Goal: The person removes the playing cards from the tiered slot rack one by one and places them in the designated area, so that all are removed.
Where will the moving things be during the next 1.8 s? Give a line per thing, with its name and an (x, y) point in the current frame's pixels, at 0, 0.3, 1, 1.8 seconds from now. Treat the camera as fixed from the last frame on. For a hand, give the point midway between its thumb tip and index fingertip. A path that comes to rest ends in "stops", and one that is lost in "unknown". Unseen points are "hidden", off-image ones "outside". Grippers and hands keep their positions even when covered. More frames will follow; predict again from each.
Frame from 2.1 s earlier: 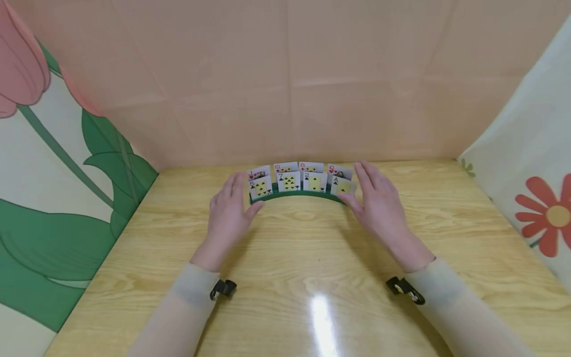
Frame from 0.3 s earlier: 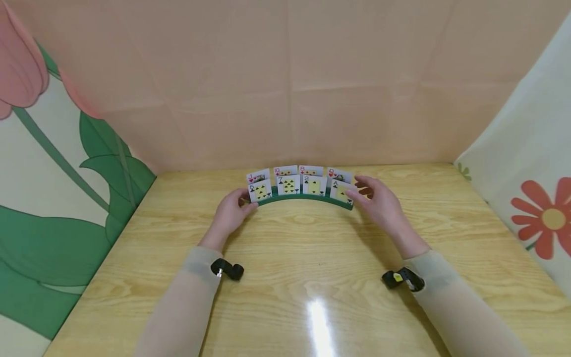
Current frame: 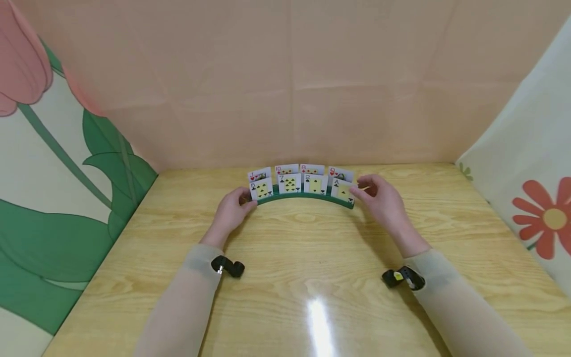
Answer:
ace of clubs card: (343, 191) (343, 191) (345, 190) (320, 204)
right hand: (365, 184) (365, 186) (368, 185) (342, 193)

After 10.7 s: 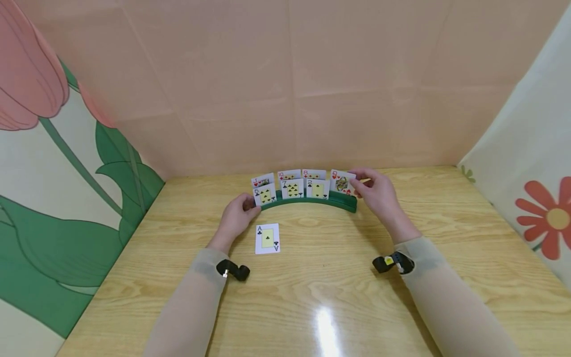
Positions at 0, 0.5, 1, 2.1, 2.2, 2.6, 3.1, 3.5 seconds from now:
queen of hearts card: (343, 182) (343, 183) (342, 184) (344, 178) (344, 176) (340, 171) (324, 182) (312, 194)
right hand: (361, 176) (361, 177) (360, 172) (364, 168) (365, 166) (361, 162) (344, 171) (332, 180)

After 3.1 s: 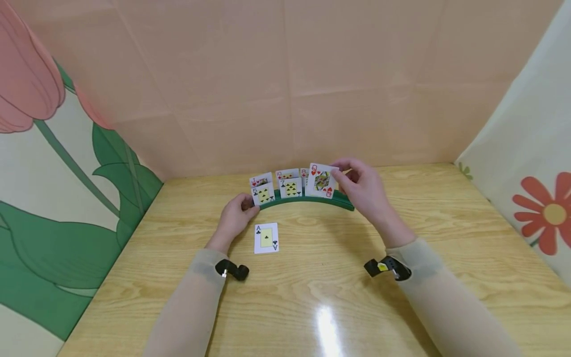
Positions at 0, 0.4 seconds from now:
queen of hearts card: (322, 180) (311, 192)
right hand: (342, 169) (330, 179)

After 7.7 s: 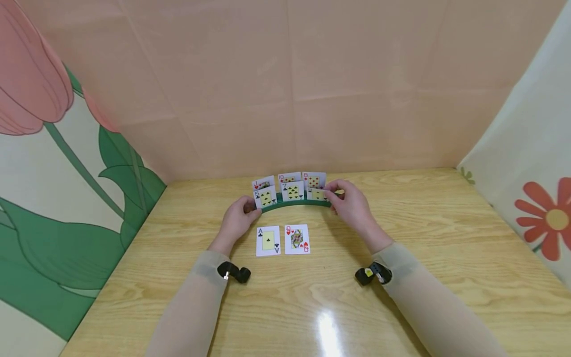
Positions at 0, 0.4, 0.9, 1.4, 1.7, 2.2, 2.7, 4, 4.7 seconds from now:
two of spades card: (318, 194) (319, 192) (314, 196) (314, 205) (318, 213) (322, 225) (325, 232) (326, 238) (326, 238)
right hand: (336, 192) (338, 187) (336, 186) (336, 192) (338, 200) (341, 212) (342, 218) (342, 225) (341, 225)

